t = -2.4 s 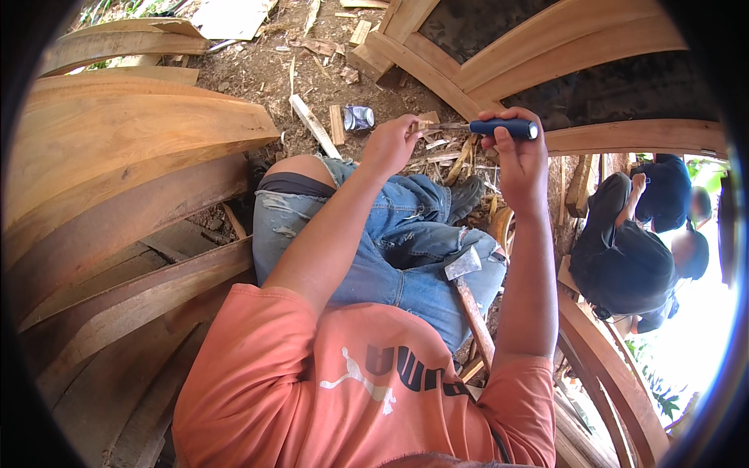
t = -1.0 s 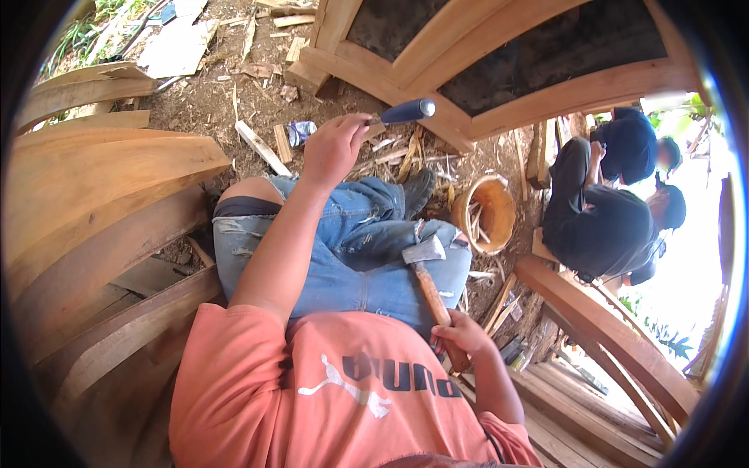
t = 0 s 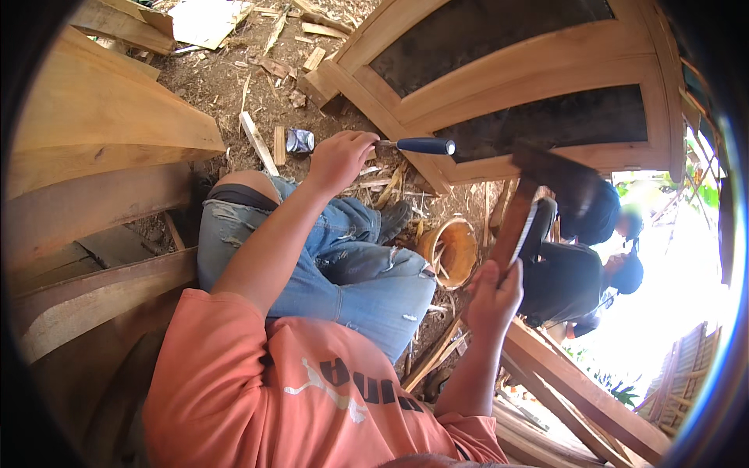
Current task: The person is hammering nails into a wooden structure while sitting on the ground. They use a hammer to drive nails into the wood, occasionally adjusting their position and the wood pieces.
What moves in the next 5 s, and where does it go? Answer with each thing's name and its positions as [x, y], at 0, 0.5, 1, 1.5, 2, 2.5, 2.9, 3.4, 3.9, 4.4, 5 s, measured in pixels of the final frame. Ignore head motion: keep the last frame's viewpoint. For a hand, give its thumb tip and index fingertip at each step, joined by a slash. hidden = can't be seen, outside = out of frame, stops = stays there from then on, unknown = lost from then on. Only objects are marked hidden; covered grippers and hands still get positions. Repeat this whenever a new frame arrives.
blue-handled chisel: [414, 145] [420, 162] [408, 164] [409, 182] [455, 178] [422, 163] [422, 161] [419, 157] [404, 139] [406, 149] [415, 153]
hatchet with wooden handle: [515, 222] [471, 249] [402, 329] [408, 318] [408, 318] [408, 318] [408, 318] [408, 318] [408, 318] [403, 325] [519, 228]
left hand: [370, 148]/[373, 140] [375, 156]/[375, 149] [369, 157]/[372, 149] [370, 166]/[372, 144] [366, 165]/[360, 151] [367, 165]/[362, 153] [368, 164]/[361, 153] [367, 166]/[359, 153] [373, 153]/[370, 145] [381, 159]/[376, 148] [384, 162]/[378, 154]
right hand: [488, 260]/[490, 264] [454, 279]/[449, 280] [403, 345]/[414, 352] [395, 175]/[400, 172] [448, 163]/[449, 164] [412, 151]/[409, 154] [410, 148]/[408, 150] [405, 147]/[405, 147] [387, 142]/[400, 137] [389, 344]/[404, 348] [493, 257]/[504, 249]

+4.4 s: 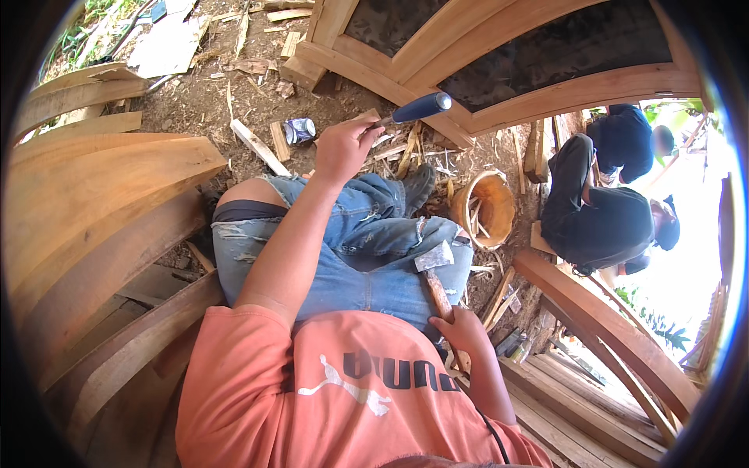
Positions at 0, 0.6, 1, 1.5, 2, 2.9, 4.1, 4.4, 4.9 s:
blue-handled chisel: [410, 112] [420, 114] [423, 111] [423, 109] [423, 113] [413, 127] [363, 242] stops
hatchet with wooden handle: [442, 301] [548, 191] [556, 170] [529, 173] [490, 250] hidden [464, 256] [448, 288] [399, 165]
pale wooden stick: hidden hidden hidden hidden hidden [361, 136] [342, 135] [345, 129] [355, 128]
left hand: [383, 130]/[376, 119] [387, 132]/[380, 124] [385, 131]/[382, 124] [385, 129]/[379, 123] [384, 132]/[378, 124] [366, 153]/[359, 132] [340, 130]/[331, 121] [348, 129]/[340, 120] [354, 132]/[348, 123]
right hand: [432, 321]/[449, 322] [524, 224]/[537, 211] [524, 197]/[532, 195] [516, 194]/[521, 193] [477, 260]/[478, 267] [401, 122]/[410, 116] [413, 277]/[427, 263] [439, 306]/[453, 289] [399, 185]/[408, 169]

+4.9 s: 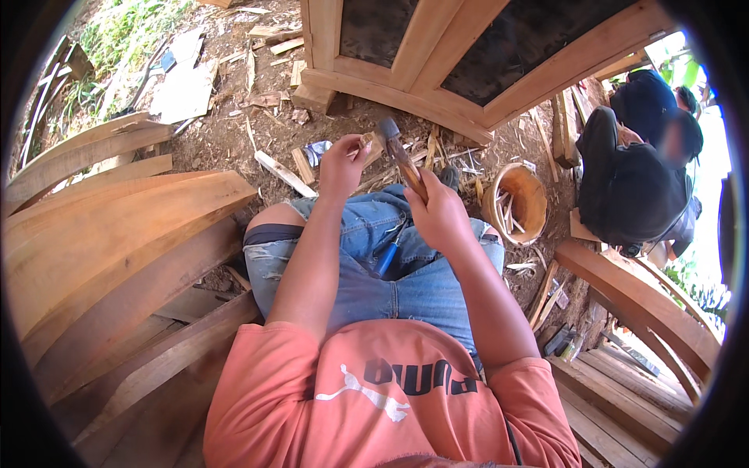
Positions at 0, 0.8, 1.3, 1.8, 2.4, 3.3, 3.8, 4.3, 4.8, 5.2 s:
hatchet with wooden handle: [410, 173] [404, 164] [405, 166] [409, 168] [408, 163] [423, 166] [412, 162] [403, 168] stops
left hand: [367, 148]/[361, 139] [373, 149]/[366, 139] [375, 149]/[368, 141] [376, 146]/[370, 141] [372, 146]/[368, 141] [375, 137]/[369, 129] [374, 137]/[368, 132] [368, 140]/[363, 135] [366, 150]/[348, 122] [299, 190]/[285, 176]
right hand: [412, 192]/[420, 175] [398, 171]/[407, 161] [400, 177]/[415, 177] [403, 175]/[417, 175] [399, 173]/[413, 172] [421, 204]/[433, 193] [415, 202]/[432, 202] [408, 198]/[424, 199] [408, 199]/[423, 199] [406, 192]/[420, 193]

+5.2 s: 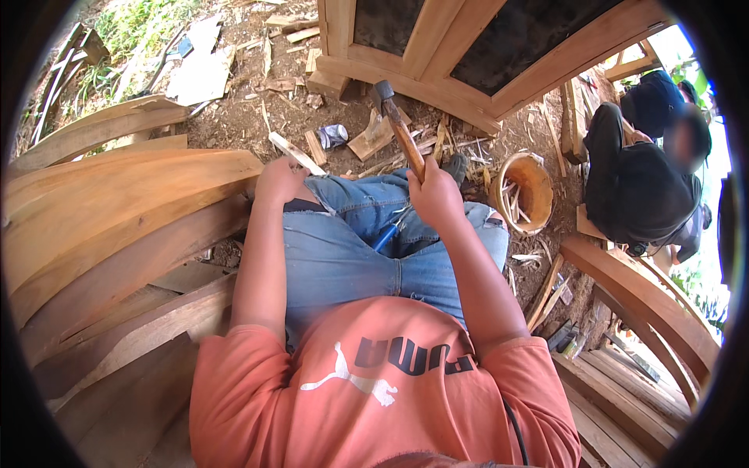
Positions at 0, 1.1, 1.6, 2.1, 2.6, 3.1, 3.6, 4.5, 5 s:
hatchet with wooden handle: [407, 143] [421, 160] [413, 147] [414, 146] [412, 142] [411, 132] [434, 161] [470, 207] [506, 210]
pale wooden stick: [374, 122] [364, 141] [384, 133] [382, 132] [384, 119] [385, 106] [371, 136] [394, 180] [390, 147]
left hand: [309, 170]/[296, 157] [356, 149]/[350, 137] [388, 144]/[379, 140] [361, 161]/[349, 146] [336, 167]/[319, 164] [337, 171]/[323, 168] [343, 163]/[330, 146] [378, 204]/[361, 207] [353, 185]/[335, 174]
right hand: [411, 170]/[425, 172] [425, 193]/[439, 194] [415, 177]/[430, 180] [416, 178]/[431, 178] [412, 170]/[426, 173] [410, 159]/[424, 162] [429, 178]/[427, 183] [466, 247]/[467, 238] [493, 243]/[503, 231]

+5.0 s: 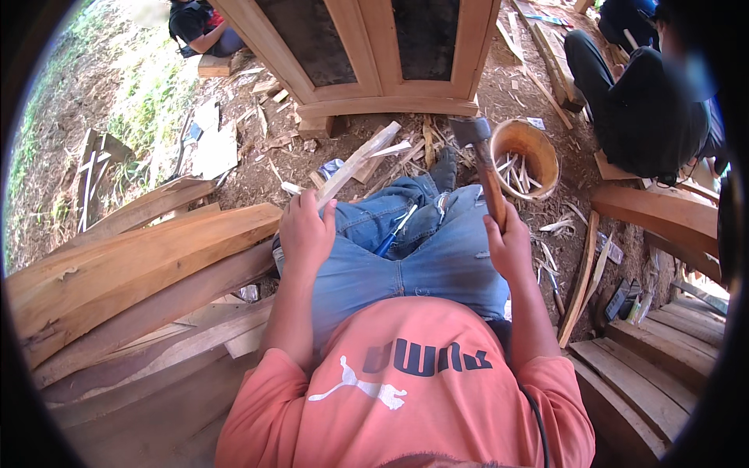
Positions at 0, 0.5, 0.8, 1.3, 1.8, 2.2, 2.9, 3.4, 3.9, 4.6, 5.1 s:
hatchet with wooden handle: [489, 181] [478, 261] [477, 263] [483, 262] [407, 152] [392, 169] [386, 153] [391, 160] [387, 153] [393, 154] [391, 147]
pale wooden stick: [355, 163] [358, 169] [367, 172] [341, 164] [357, 161] [365, 166] [367, 160] stops
left hand: [333, 203]/[316, 199] [338, 210]/[321, 196] [349, 213]/[342, 203] [329, 200]/[319, 191] [342, 178]/[339, 172] [352, 187]/[349, 181] [356, 177]/[353, 176] stops
right hand: [486, 219]/[495, 204] [494, 289]/[506, 270] [494, 296]/[507, 277] [506, 303]/[514, 286] [420, 190]/[429, 187] [401, 189]/[415, 188] [397, 177]/[408, 173] [404, 180]/[415, 177] [397, 173]/[408, 170] stops

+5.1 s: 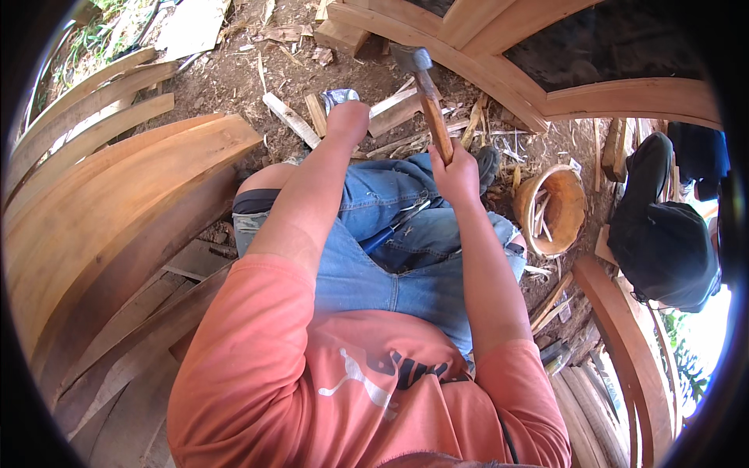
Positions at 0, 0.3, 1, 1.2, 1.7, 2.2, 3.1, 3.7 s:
blue-handled chisel: [387, 233] [387, 233] [393, 226] [394, 224] [366, 102] [378, 93] [376, 91] [364, 78]
hatchet with wooden handle: [433, 115] [424, 130] [439, 124] [435, 122] [439, 122] [440, 122] [439, 120] [441, 111]
left hand: [364, 120]/[362, 119] [363, 121]/[361, 119] [366, 245]/[363, 241] [365, 234]/[364, 226] [349, 105]/[346, 90] [362, 95]/[358, 79] [362, 90]/[354, 76] [362, 76]/[349, 68]

